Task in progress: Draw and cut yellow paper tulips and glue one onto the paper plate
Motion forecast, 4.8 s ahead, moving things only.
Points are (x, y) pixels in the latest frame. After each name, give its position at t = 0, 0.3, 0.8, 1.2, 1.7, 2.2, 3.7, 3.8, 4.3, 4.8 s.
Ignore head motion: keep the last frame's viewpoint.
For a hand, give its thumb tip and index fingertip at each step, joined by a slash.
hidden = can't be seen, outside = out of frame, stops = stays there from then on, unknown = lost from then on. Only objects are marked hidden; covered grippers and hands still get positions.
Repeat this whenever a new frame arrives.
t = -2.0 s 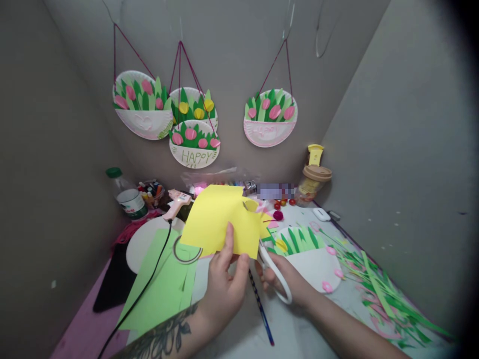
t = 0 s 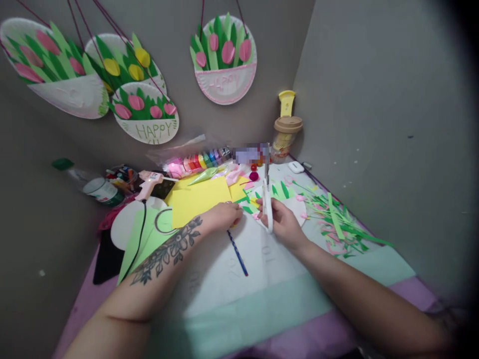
yellow paper sheet: (201, 200) (201, 200) (201, 200) (201, 200) (198, 202) (155, 186) (186, 212) (185, 211) (179, 211) (179, 211)
white-handled scissors: (268, 194) (245, 219) (238, 212) (223, 217) stops
blue patterned pencil: (237, 252) (237, 252) (237, 252) (237, 252) (237, 252) (237, 252) (232, 242) (226, 241) (213, 227) (217, 226)
small yellow paper tulip cutout: (229, 215) (228, 209) (206, 220) (217, 229) (223, 228) (215, 246) (206, 240) stops
left hand: (233, 221)/(235, 224) (225, 215)/(224, 219) (203, 221)/(205, 225) (216, 233)/(215, 234) (180, 217)/(170, 204) (152, 206)/(152, 200) (187, 235)/(189, 222) (192, 238)/(198, 232) (195, 239)/(198, 235) (193, 242)/(200, 236)
right hand: (258, 217)/(258, 204) (249, 237)/(248, 230) (245, 233)/(245, 228) (222, 233)/(219, 226) (222, 217)/(225, 224) (214, 240)/(213, 245) (231, 237)/(231, 234) (224, 229)/(224, 221) (210, 221)/(212, 225) (208, 220)/(212, 228)

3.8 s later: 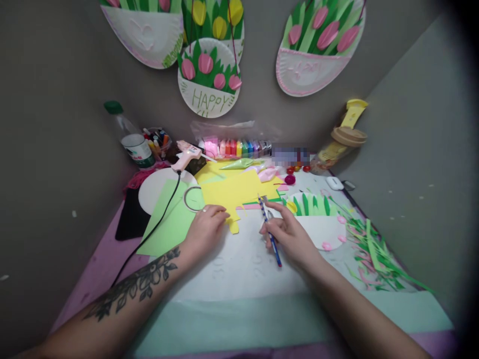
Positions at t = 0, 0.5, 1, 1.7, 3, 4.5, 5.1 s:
blue patterned pencil: (271, 235) (255, 217) (263, 218) (254, 233) (264, 215) (258, 217) (260, 216)
left hand: (223, 221)/(228, 216) (224, 223)/(226, 220) (220, 225)/(227, 221) (217, 227)/(226, 224) (221, 226)/(228, 226) (222, 234)/(225, 231) (222, 234)/(225, 231)
right hand: (265, 223)/(262, 214) (247, 210)/(247, 214) (248, 208)/(246, 218) (241, 228)/(242, 226) (246, 204)/(238, 210) (239, 217)/(241, 218) (241, 220)/(244, 221)

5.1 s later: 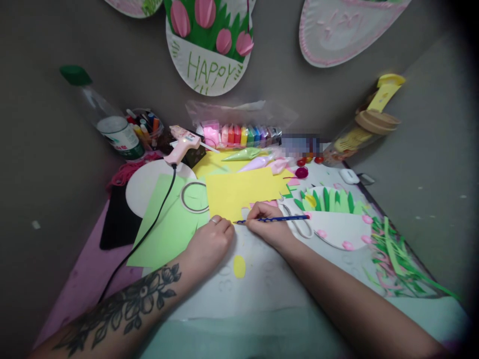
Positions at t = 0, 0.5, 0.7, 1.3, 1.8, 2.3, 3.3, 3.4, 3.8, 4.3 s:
right hand: (249, 222)/(253, 223) (253, 221)/(258, 223) (255, 219)/(260, 222) (247, 214)/(248, 215) (248, 212)/(250, 214) (250, 212)/(253, 214) (256, 217)/(260, 221) (256, 218)/(260, 221) (255, 220)/(260, 223) (249, 212)/(253, 214)

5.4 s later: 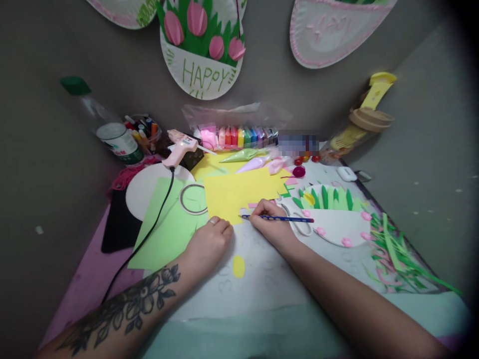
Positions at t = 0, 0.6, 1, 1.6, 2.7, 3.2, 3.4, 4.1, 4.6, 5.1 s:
blue patterned pencil: (278, 218) (277, 220) (272, 219) (267, 218) (275, 219) (269, 217) (269, 218) (277, 217) (271, 219) (277, 216)
right hand: (254, 217)/(257, 219) (253, 222)/(257, 224) (248, 219)/(251, 220) (244, 215)/(247, 217) (250, 219)/(254, 221) (246, 219)/(249, 221) (247, 220)/(249, 221) (253, 220)/(257, 222) (247, 222)/(251, 224) (252, 214)/(255, 217)

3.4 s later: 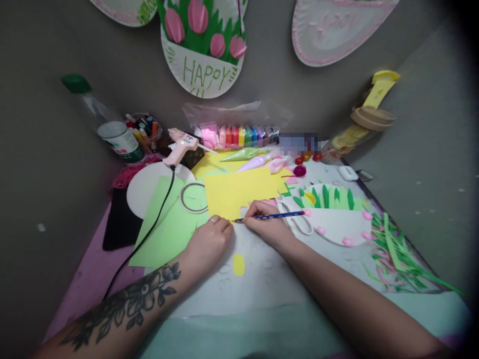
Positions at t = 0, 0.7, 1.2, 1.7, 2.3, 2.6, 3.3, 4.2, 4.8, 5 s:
yellow paper sheet: (237, 190) (237, 190) (237, 190) (237, 190) (237, 190) (237, 190) (237, 190) (246, 192) (244, 169) (240, 173)
blue patterned pencil: (269, 216) (277, 216) (271, 218) (278, 215) (269, 214) (269, 214) (285, 216) (271, 244) (289, 269) (287, 267)
left hand: (225, 236)/(227, 232) (225, 235)/(228, 232) (225, 235)/(229, 231) (225, 235)/(228, 231) (225, 236)/(228, 231) (225, 235)/(228, 230) (225, 235)/(229, 230) (230, 213)/(229, 205) (230, 206)/(222, 191) (230, 207)/(224, 193)
right hand: (247, 218)/(250, 220) (253, 219)/(258, 221) (248, 221)/(251, 222) (252, 213)/(256, 215) (246, 212)/(248, 214) (247, 212)/(249, 213) (255, 213)/(260, 215) (255, 230)/(243, 227) (280, 236)/(267, 232) (290, 222)/(288, 218)

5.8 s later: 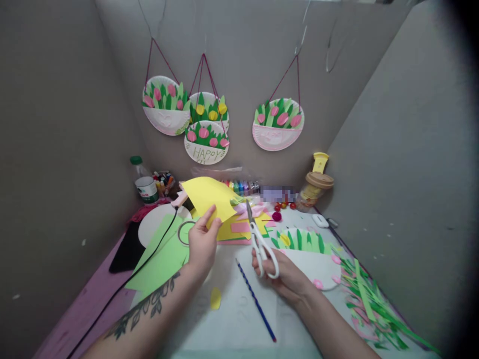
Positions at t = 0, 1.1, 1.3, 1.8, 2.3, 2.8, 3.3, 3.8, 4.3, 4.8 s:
yellow paper sheet: (210, 197) (212, 192) (223, 199) (220, 207) (222, 209) (221, 208) (221, 202) (219, 202) stops
white-handled scissors: (258, 242) (254, 261) (253, 261) (257, 257) (258, 257) (259, 258) (259, 257) stops
left hand: (220, 219)/(213, 207) (221, 216)/(212, 199) (230, 223)/(219, 205) (236, 234)/(223, 212) (239, 238)/(225, 215) (238, 238)/(225, 216) (234, 236)/(224, 213) (229, 232)/(223, 210) stops
right hand: (261, 268)/(256, 255) (247, 275)/(247, 271) (248, 274)/(246, 271) (256, 271)/(247, 269) (258, 272)/(246, 269) (258, 274)/(248, 271) (257, 274)/(251, 271) (259, 283)/(259, 272) (263, 281)/(259, 271) (265, 282)/(264, 272)

